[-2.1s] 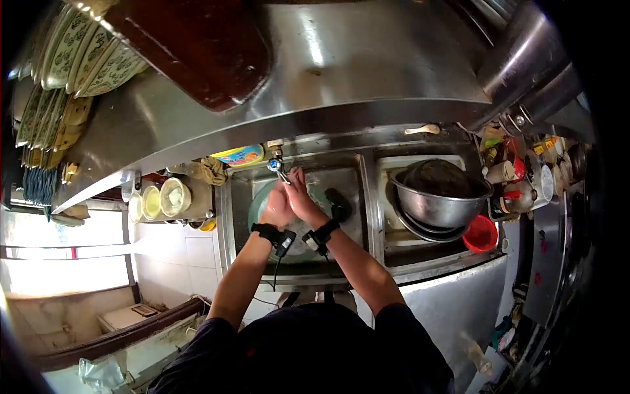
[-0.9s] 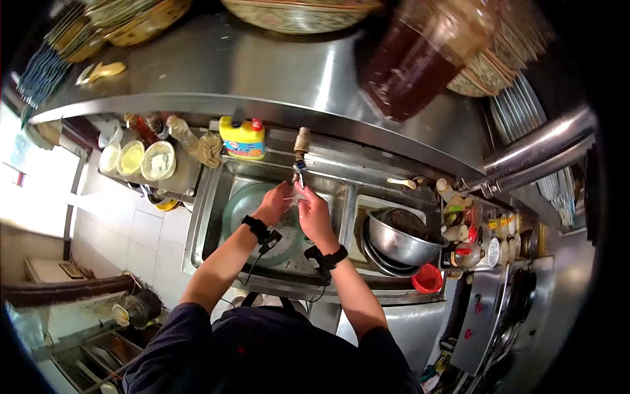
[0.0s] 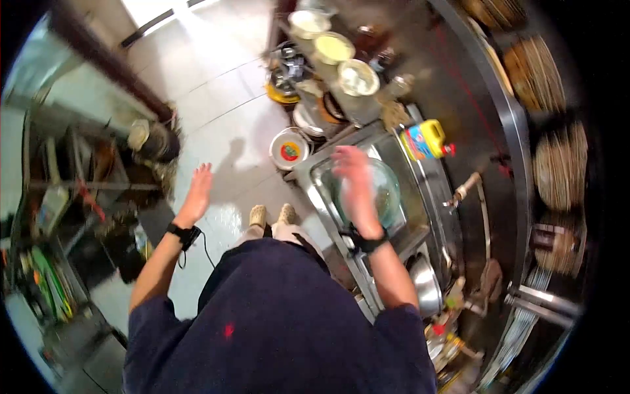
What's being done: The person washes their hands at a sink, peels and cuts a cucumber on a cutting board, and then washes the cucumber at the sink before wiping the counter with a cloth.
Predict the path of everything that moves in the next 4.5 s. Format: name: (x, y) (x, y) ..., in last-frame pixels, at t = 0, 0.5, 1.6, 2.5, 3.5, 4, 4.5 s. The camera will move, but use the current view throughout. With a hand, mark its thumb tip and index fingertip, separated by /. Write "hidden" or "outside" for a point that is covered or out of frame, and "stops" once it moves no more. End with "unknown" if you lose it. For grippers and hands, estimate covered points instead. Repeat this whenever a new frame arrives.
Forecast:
left hand: (210, 184)/(209, 166) (210, 294)/(197, 276) (172, 372)/(164, 355) (108, 369)/(108, 354) (50, 314)/(45, 308) (51, 314)/(47, 312) (48, 307)/(46, 305)
right hand: (353, 180)/(351, 158) (266, 229)/(252, 217) (143, 319)/(142, 308) (98, 346)/(105, 346) (46, 310)/(45, 309) (50, 319)/(46, 310) (41, 305)/(41, 298)

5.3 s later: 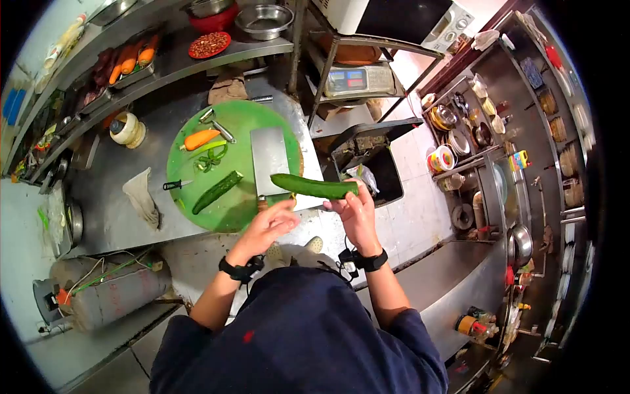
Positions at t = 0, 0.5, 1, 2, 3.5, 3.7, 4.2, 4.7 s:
cucumber half: (313, 187) (361, 192) (398, 182) (437, 169) (527, 192) (533, 188) (535, 186) (515, 186)
left hand: (286, 221)/(292, 208) (368, 191)/(367, 180) (399, 188)/(395, 169) (439, 179)/(434, 162) (526, 196)/(529, 191) (532, 191)/(536, 187) (536, 190)/(537, 188) (522, 186)/(518, 186)
right hand: (347, 193)/(343, 184) (376, 212)/(382, 196) (408, 194)/(416, 182) (452, 169)/(451, 161) (531, 194)/(533, 193) (536, 189)/(537, 189) (541, 197)/(539, 196) (534, 184)/(531, 186)

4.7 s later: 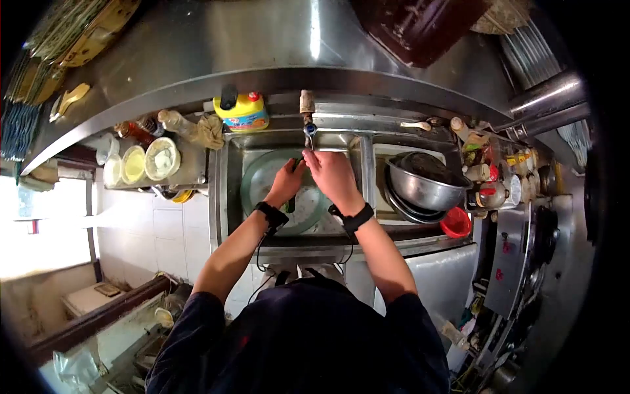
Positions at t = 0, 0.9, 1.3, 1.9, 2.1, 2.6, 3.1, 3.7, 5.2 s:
cucumber half: (292, 187) (300, 176) (301, 156) (297, 174) (297, 167) (296, 169) (319, 158) (295, 160) (173, 279)
left hand: (302, 163)/(299, 163) (299, 154)/(306, 159) (304, 164)/(300, 159) (293, 164)/(300, 176) (300, 172)/(292, 170) (302, 172)/(293, 167) (303, 149)/(305, 146) (307, 166)/(301, 157) (184, 296)/(183, 295)
right hand: (305, 153)/(311, 158) (311, 142)/(305, 145) (304, 140)/(302, 144) (307, 146)/(301, 148) (306, 145)/(302, 150) (306, 152)/(310, 156) (347, 153)/(337, 152) (324, 165)/(327, 164) (204, 274)/(202, 263)

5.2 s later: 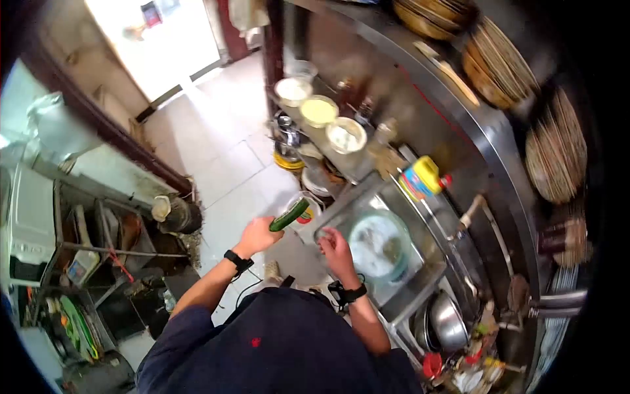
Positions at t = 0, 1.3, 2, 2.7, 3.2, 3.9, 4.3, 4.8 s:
cucumber half: (289, 215) (196, 303) (164, 383) hidden hidden (109, 393) (90, 375) (74, 359)
left hand: (283, 234)/(277, 232) (207, 311)/(203, 317) (173, 390)/(166, 390) unknown
right hand: (320, 240)/(322, 231) (217, 276)/(210, 262) (166, 348)/(160, 342) (143, 362)/(142, 358) (132, 376)/(130, 372) (100, 382)/(99, 381) (86, 376)/(86, 373) (76, 369)/(74, 364)

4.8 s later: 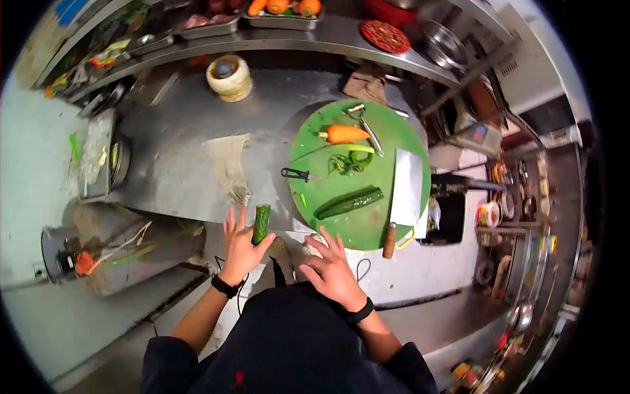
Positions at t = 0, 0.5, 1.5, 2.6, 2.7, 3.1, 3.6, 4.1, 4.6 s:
cucumber half: (261, 225) (279, 226) (343, 187) (335, 187) stops
left hand: (273, 238)/(262, 228) (286, 242)/(275, 236) (338, 196)/(337, 183) (255, 290)/(273, 288) (258, 291)/(275, 289) (262, 293)/(266, 290) (268, 305)/(264, 304) (269, 311)/(266, 311) (305, 304)/(302, 304)
right hand: (306, 268)/(306, 251) (315, 281)/(318, 270) (371, 278)/(372, 267) (321, 318)/(311, 306) (318, 320)/(310, 308) (328, 323)/(336, 320) (331, 301)/(341, 290) (328, 303)/(336, 287) (349, 301)/(356, 295)

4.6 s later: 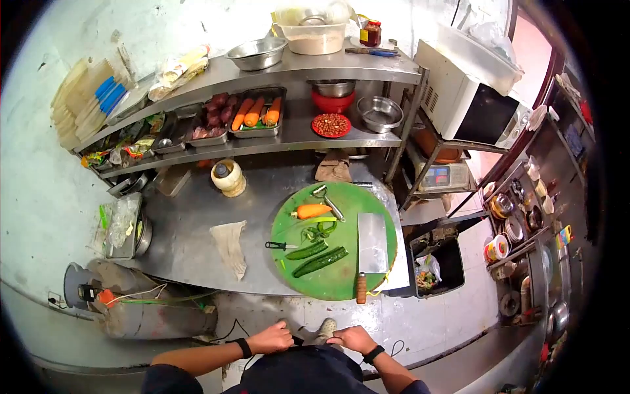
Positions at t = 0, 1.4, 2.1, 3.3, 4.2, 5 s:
left hand: (286, 344)/(283, 344) (254, 305)/(259, 292) (234, 273)/(231, 256) (263, 293)/(265, 274) (263, 291)/(260, 270) (235, 258)/(233, 242)
right hand: (327, 342)/(337, 339) (294, 320)/(295, 308) (252, 286)/(254, 266) (281, 311)/(287, 295) (286, 316)/(291, 298) (259, 304)/(270, 290)

